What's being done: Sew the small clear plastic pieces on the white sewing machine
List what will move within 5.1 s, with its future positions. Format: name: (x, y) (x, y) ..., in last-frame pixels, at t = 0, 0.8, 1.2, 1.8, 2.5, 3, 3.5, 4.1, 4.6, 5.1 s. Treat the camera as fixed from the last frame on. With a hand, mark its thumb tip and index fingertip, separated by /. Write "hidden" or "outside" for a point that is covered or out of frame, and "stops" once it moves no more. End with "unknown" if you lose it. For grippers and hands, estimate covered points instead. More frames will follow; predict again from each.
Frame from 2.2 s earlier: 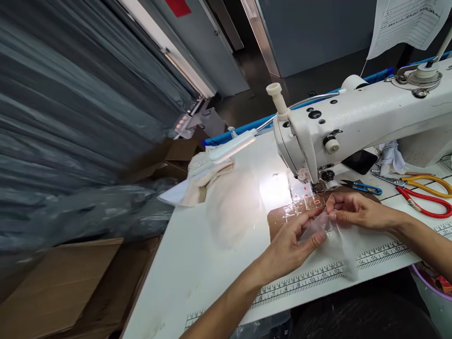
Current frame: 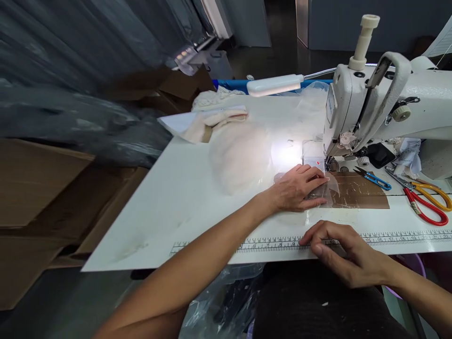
small clear plastic piece: (323, 191) (312, 189) (316, 191) (322, 192) (318, 192) (319, 189) (307, 186) (322, 187) (321, 191) (326, 191)
left hand: (326, 202)/(328, 183) (304, 161)/(312, 160) (311, 173)/(317, 169) (317, 179)/(321, 180) (323, 184)/(321, 188) (315, 180)/(310, 185) (322, 156)/(315, 159) (318, 183)/(317, 186) (319, 193)/(321, 192) (323, 197)/(323, 196)
right hand: (315, 254)/(318, 262) (300, 209)/(304, 206) (307, 237)/(312, 247) (347, 271)/(338, 274) (321, 194)/(324, 191) (328, 194)/(332, 201) (324, 187)/(323, 184) (335, 182)/(321, 180) (336, 207)/(317, 205) (336, 186)/(321, 181)

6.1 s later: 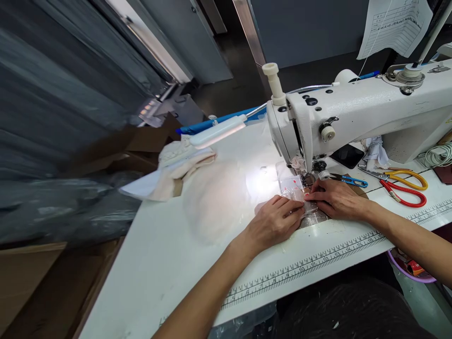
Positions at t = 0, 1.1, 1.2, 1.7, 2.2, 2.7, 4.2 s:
small clear plastic piece: (308, 208) (307, 210) (304, 209) (294, 207) (296, 205) (307, 207) (309, 208)
left hand: (302, 212)/(305, 212) (308, 216)/(304, 213) (304, 210)/(303, 204) (292, 187)/(296, 190) (292, 191)/(291, 189) (302, 213)/(304, 216) (303, 213)/(305, 213)

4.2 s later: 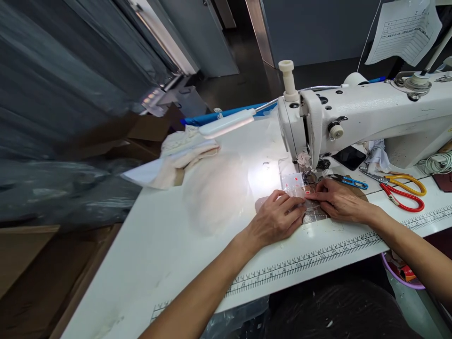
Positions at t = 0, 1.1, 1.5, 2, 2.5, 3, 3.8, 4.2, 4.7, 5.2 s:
left hand: (303, 210)/(305, 210) (302, 212)/(305, 212) (303, 212)/(307, 212) (301, 209)/(308, 208) (302, 210)/(308, 210) (304, 211)/(308, 211) (303, 212)/(306, 213) (306, 215)/(306, 212) (301, 208)/(301, 198) (300, 207)/(300, 198)
right hand: (320, 200)/(303, 199) (317, 201)/(303, 198) (318, 200)/(303, 196) (323, 202)/(307, 204) (321, 213)/(302, 216) (318, 200)/(304, 197) (322, 201)/(305, 198) (321, 209)/(304, 211) stops

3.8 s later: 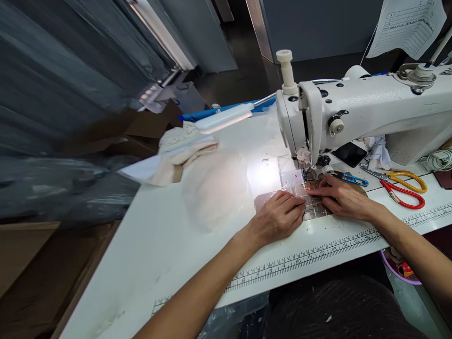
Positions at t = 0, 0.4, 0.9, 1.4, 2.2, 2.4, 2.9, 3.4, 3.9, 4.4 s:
small clear plastic piece: (309, 202) (305, 200) (302, 199) (303, 199) (303, 190) (301, 190) stops
left hand: (303, 209)/(306, 209) (305, 212)/(306, 208) (300, 205)/(301, 194) (299, 204)/(300, 195) (301, 192)/(303, 181) (300, 192)/(302, 179) (300, 192)/(302, 178) (301, 191)/(302, 178) (297, 199)/(301, 199) (298, 204)/(302, 203)
right hand: (322, 198)/(304, 194) (321, 205)/(304, 207) (321, 206)/(304, 207) (320, 206)/(304, 208) (318, 199)/(301, 195) (316, 198)/(301, 195) stops

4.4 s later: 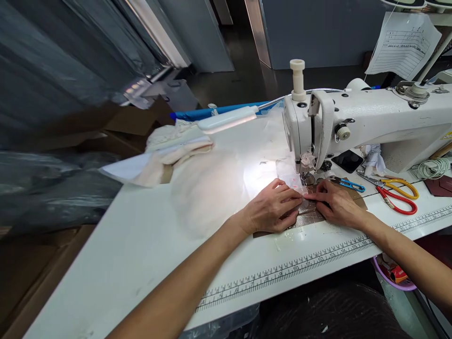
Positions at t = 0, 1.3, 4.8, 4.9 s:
small clear plastic piece: (299, 194) (294, 186) (284, 180) (285, 183)
left hand: (298, 208)/(301, 208) (298, 208)/(301, 195) (290, 179)/(292, 182) (291, 180)/(294, 181)

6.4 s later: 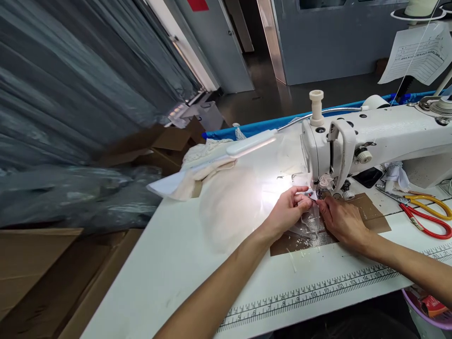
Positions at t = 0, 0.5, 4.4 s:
blue thread snips: (318, 202) (329, 196) (358, 203)
left hand: (317, 202)/(310, 192) (315, 208)/(304, 186) (249, 214)/(253, 217)
right hand: (318, 203)/(321, 207) (327, 195)/(332, 214) unknown

